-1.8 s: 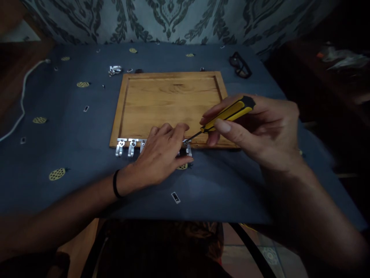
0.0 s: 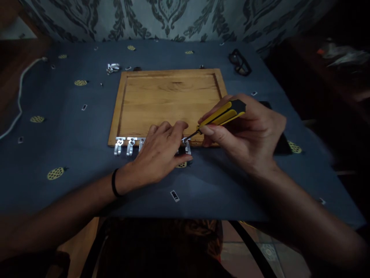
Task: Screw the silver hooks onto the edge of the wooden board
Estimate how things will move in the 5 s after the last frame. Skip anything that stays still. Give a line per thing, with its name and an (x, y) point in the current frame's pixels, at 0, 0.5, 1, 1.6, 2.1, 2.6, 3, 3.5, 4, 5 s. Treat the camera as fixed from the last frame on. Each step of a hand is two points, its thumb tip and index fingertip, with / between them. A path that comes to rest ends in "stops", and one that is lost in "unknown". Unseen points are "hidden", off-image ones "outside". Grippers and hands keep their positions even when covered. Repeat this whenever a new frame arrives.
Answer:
yellow and black screwdriver: (217, 118) (218, 117) (241, 103) (224, 112) (222, 113) (257, 100) (231, 106) (224, 108) (224, 107) (219, 110)
left hand: (189, 155)/(187, 130) (189, 155)/(187, 131) (189, 156)/(188, 131) (188, 155)/(188, 131) (188, 155)/(187, 131) (188, 156)/(187, 130) (187, 155)/(187, 128) (187, 155)/(187, 131) (157, 124)/(147, 96) (101, 86)/(97, 81)
right hand: (190, 128)/(206, 129) (191, 127)/(207, 127) (231, 99)/(225, 105) (208, 113)/(213, 123) (200, 123)/(208, 125) (244, 96)/(230, 104) (217, 104)/(216, 117) (210, 108)/(209, 120) (210, 109)/(210, 119) (211, 110)/(206, 113)

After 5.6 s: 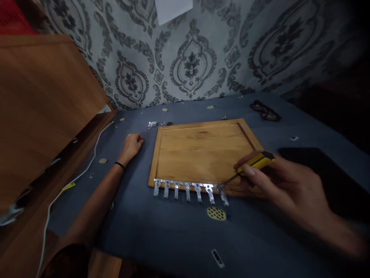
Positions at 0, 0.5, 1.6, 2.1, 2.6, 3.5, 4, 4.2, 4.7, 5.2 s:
yellow and black screwdriver: (250, 168) (252, 167) (259, 166) (257, 165) (259, 165) (262, 167) (260, 167) (261, 167) (257, 167) (257, 168)
left hand: (146, 139)/(143, 137) (150, 147)/(147, 146) (229, 190)/(227, 190) (232, 192)/(236, 183) (232, 192)/(231, 187) (236, 191)/(235, 188) (231, 192)/(227, 192) (227, 185)/(226, 186) (229, 213)/(228, 180) (225, 207)/(226, 173)
right hand: (239, 166)/(241, 172) (238, 167)/(242, 173) (250, 166)/(261, 179) (251, 167)/(253, 176) (255, 167)/(252, 175) (254, 168)/(268, 184) (252, 168)/(264, 182) (254, 168)/(262, 181) (246, 169)/(255, 178) (244, 172)/(251, 178)

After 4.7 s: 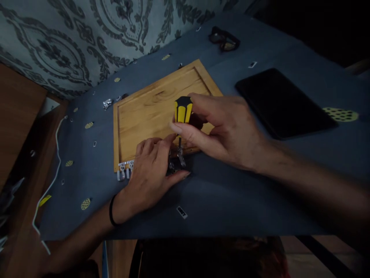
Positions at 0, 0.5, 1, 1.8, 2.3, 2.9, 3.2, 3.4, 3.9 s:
yellow and black screwdriver: (182, 118) (182, 119) (190, 114) (176, 127) (185, 122) (212, 152) (214, 149) (215, 147) (221, 146)
left hand: (188, 170)/(179, 140) (185, 166)/(174, 133) (185, 167)/(172, 132) (182, 164)/(173, 134) stops
right hand: (168, 126)/(187, 131) (166, 130)/(182, 133) (176, 116)/(178, 124) (168, 126)/(165, 130) (175, 114)/(186, 121) (209, 145)/(215, 145) (215, 141)/(217, 143) (218, 139)/(218, 140) (224, 137)/(225, 139)

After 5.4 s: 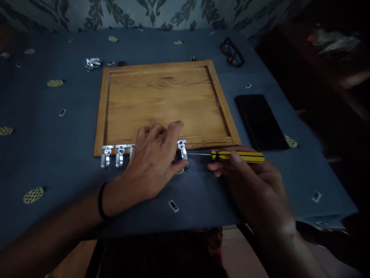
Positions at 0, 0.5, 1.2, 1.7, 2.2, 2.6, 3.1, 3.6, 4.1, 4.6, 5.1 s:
yellow and black screwdriver: (225, 156) (230, 164) (214, 175) (207, 174) (218, 180) (240, 158) (223, 156) stops
left hand: (181, 158)/(183, 127) (180, 157)/(183, 128) (181, 156)/(185, 129) (179, 156)/(184, 129) (179, 156)/(184, 130) (178, 157)/(184, 130) (180, 157)/(182, 129) (180, 156)/(183, 129) (183, 158)/(184, 130) (182, 158)/(184, 134) (181, 158)/(184, 135)
right hand: (230, 151)/(225, 150) (230, 160)/(226, 160) (211, 178)/(209, 175) (208, 178)/(201, 173) (221, 186)/(215, 179) (236, 162)/(236, 157) (217, 157)/(228, 148) (176, 181)/(171, 183) (186, 187)/(180, 195) (186, 180)/(186, 195) (193, 182)/(188, 195)

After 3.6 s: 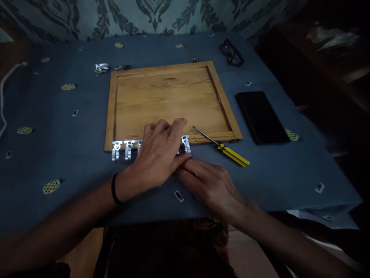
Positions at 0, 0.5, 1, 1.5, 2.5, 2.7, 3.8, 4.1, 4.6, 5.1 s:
right hand: (181, 172)/(176, 176) (191, 178)/(185, 187) (191, 171)/(191, 186) (197, 174)/(193, 186) (185, 140)/(188, 136) (183, 141)/(189, 135) (182, 137)/(186, 142) (188, 138)/(184, 143) (190, 141)/(183, 141) (201, 137)/(196, 133)

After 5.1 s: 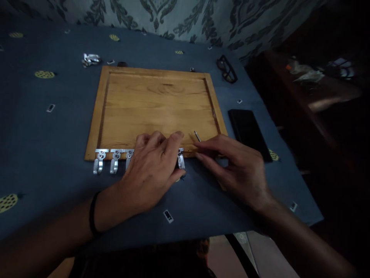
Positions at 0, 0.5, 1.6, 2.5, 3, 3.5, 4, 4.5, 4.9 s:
yellow and black screwdriver: (198, 137) (218, 166) (248, 133) (243, 135) (237, 132) (224, 120) (231, 131) (229, 134) (243, 129)
right hand: (197, 153)/(192, 148) (220, 175)/(219, 159) (274, 121)/(256, 121) (259, 130)/(252, 119) (226, 134)/(234, 134) (210, 120)/(209, 110) (209, 136)/(215, 124) (206, 139)/(216, 133) (226, 130)/(227, 132)

